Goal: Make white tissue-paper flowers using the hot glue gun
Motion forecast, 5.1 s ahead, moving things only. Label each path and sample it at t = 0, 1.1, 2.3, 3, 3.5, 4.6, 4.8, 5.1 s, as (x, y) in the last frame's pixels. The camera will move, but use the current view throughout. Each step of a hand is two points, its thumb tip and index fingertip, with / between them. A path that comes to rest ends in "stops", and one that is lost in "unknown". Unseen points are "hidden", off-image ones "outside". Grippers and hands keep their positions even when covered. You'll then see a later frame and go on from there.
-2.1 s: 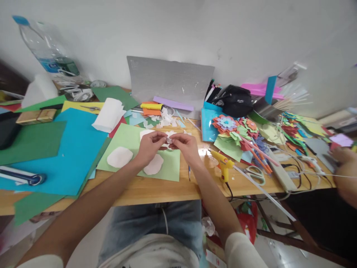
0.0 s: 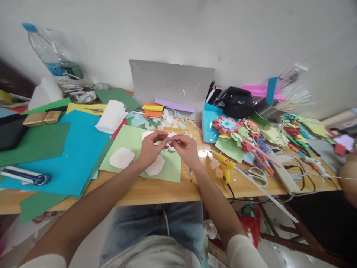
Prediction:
small white tissue petal: (169, 138) (170, 138) (170, 139) (195, 129) (194, 140) hidden hidden hidden
small white tissue petal: hidden hidden hidden hidden hidden hidden (155, 119) (171, 134)
left hand: (170, 140)/(168, 136) (170, 142)/(169, 135) (170, 139)/(168, 135) (167, 136)/(166, 135) (144, 126)/(147, 124) (151, 119)/(152, 121) (153, 116)/(155, 118) (169, 130)/(170, 134)
right hand: (173, 142)/(168, 140) (170, 141)/(170, 139) (173, 140)/(172, 142) (198, 129)/(196, 131) (196, 140)/(194, 142) (202, 132)/(200, 134) (201, 131)/(199, 133) (175, 135)/(175, 134)

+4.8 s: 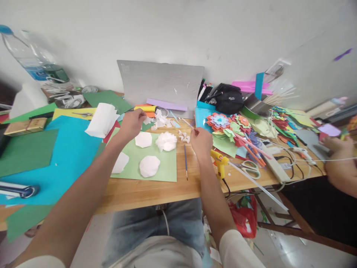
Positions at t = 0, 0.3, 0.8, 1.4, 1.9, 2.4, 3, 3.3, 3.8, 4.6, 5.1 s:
small white tissue petal: (147, 120) (164, 134) (166, 137) (161, 141) (160, 139) (161, 143) (161, 143) (162, 142) (163, 144) (162, 141) (178, 132)
left hand: (145, 118)/(147, 119) (162, 131)/(163, 134) (167, 139)/(165, 137) (161, 139)/(158, 139) (159, 138)/(158, 136) (163, 146)/(160, 139) (163, 143)/(161, 141) (163, 144)/(161, 142) (160, 143)/(162, 143) (163, 142)/(162, 139) (154, 133)/(154, 130)
right hand: (194, 130)/(192, 132) (168, 136)/(168, 134) (168, 136)/(169, 136) (165, 142)/(160, 141) (165, 143)/(158, 143) (161, 144)/(161, 143) (161, 145)/(163, 143) (163, 143)/(163, 141) (165, 143)/(163, 142) (163, 142)/(163, 143) (180, 132)/(178, 133)

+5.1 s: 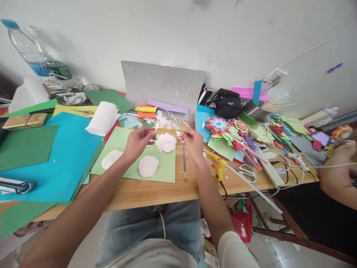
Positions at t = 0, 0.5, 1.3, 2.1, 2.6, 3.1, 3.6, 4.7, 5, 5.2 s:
small white tissue petal: (179, 134) (188, 133) hidden hidden hidden hidden hidden hidden hidden hidden
small white tissue petal: hidden hidden (166, 132) (164, 137) (165, 137) (166, 136) (166, 142) stops
left hand: (156, 134)/(156, 131) (141, 125)/(137, 129) (169, 135)/(165, 132) (164, 138)/(163, 136) (163, 135)/(163, 134) (166, 141)/(164, 135) (167, 145)/(165, 136) (162, 144)/(166, 140) (163, 145)/(167, 141) (163, 140)/(165, 136)
right hand: (181, 133)/(179, 135) (191, 132)/(188, 133) (166, 137)/(166, 132) (166, 140)/(163, 139) (166, 144)/(160, 138) (172, 137)/(167, 137) (166, 143)/(166, 144) (168, 140)/(167, 140) stops

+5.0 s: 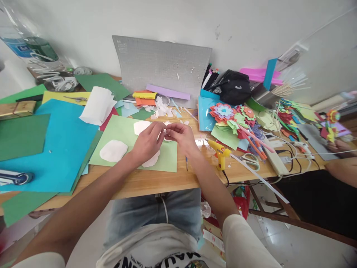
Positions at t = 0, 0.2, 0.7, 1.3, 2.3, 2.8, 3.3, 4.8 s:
small white tissue petal: (166, 130) (165, 128) (165, 129) (174, 127) hidden hidden hidden hidden
small white tissue petal: hidden hidden hidden hidden hidden (149, 110) (164, 128) (164, 131)
left hand: (161, 134)/(166, 130) (161, 129)/(164, 124) (165, 130)/(165, 132) (164, 128)/(163, 133) (159, 116)/(155, 114) (148, 110)/(146, 113) (167, 127)/(163, 129) (165, 130)/(164, 129)
right hand: (166, 130)/(167, 128) (166, 129)/(167, 127) (168, 128)/(166, 130) (175, 124)/(174, 126) (195, 121)/(192, 126) (194, 118)/(193, 120) (165, 128)/(164, 125) (167, 129)/(166, 128)

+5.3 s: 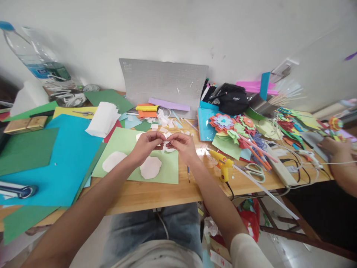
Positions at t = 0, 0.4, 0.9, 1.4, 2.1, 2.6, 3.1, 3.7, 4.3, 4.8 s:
small white tissue petal: (166, 142) (165, 141) (166, 140) (164, 139) (166, 140) (167, 138) (167, 138) (167, 138) (172, 136) hidden
left hand: (165, 141)/(166, 141) (166, 140)/(166, 138) (167, 140)/(165, 142) (165, 134)/(167, 139) (167, 138)/(165, 138) (168, 139)/(165, 142) (167, 138)/(166, 143) (167, 138)/(166, 143) (165, 136)/(165, 138) (149, 127)/(152, 127)
right hand: (169, 140)/(169, 140) (166, 142)/(168, 139) (167, 141)/(167, 140) (168, 144)/(165, 143) (167, 140)/(166, 140) (168, 141)/(167, 143) (168, 140)/(167, 143) (168, 140)/(168, 141) (174, 135)/(173, 138) (189, 125)/(186, 126)

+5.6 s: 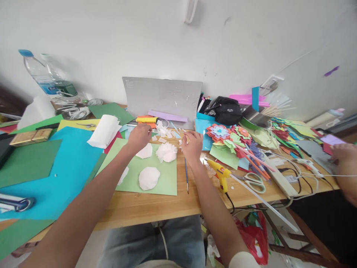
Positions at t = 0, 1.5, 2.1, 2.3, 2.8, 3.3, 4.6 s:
left hand: (149, 131)/(151, 133) (165, 151)/(162, 154) (164, 150)/(159, 153) (164, 150)/(160, 154) (164, 150)/(162, 153) (162, 149)/(161, 152) (169, 148)/(167, 147)
right hand: (185, 136)/(183, 133) (162, 151)/(164, 147) (161, 153)/(163, 147) (161, 152)/(160, 149) (167, 147)/(167, 147) stops

